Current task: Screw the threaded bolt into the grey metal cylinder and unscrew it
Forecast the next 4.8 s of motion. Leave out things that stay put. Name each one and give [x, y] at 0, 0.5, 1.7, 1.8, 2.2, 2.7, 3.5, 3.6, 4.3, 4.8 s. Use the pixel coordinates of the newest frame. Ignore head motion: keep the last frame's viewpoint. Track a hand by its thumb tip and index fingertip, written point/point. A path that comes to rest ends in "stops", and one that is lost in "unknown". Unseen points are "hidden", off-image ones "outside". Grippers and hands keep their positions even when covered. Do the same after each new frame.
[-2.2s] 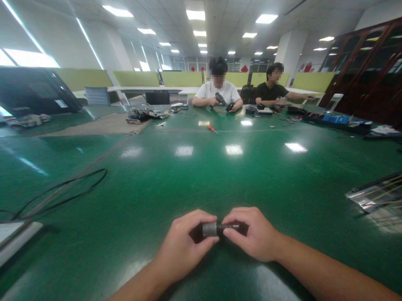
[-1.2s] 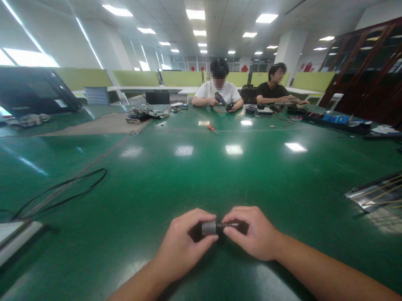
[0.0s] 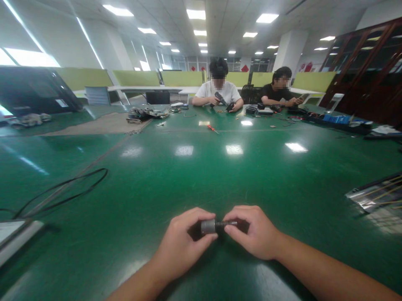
grey metal cylinder: [208, 227] [207, 226] [206, 223] [205, 226] [204, 224] [203, 223] stops
left hand: [213, 233]/[215, 222] [212, 233]/[214, 221] [210, 232]/[212, 219] [210, 232]/[212, 220] [209, 231]/[211, 219] [208, 230]/[210, 217] stops
right hand: [227, 229]/[224, 229] [228, 228]/[225, 229] [227, 225]/[224, 227] [227, 226]/[224, 227] [227, 226]/[224, 227] [227, 225]/[226, 226] [228, 224]/[227, 225] [228, 223]/[227, 224] stops

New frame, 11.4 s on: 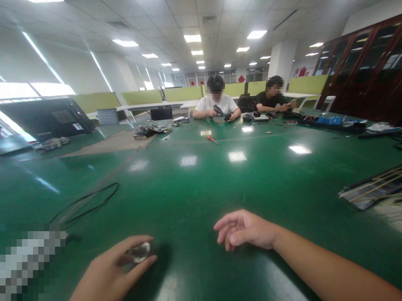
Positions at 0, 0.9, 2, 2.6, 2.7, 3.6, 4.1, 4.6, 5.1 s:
right hand: [230, 244]/[217, 230] [227, 239]/[220, 222] [226, 235]/[220, 224] [224, 230]/[220, 229] [224, 231]/[221, 229] [225, 235]/[223, 232] stops

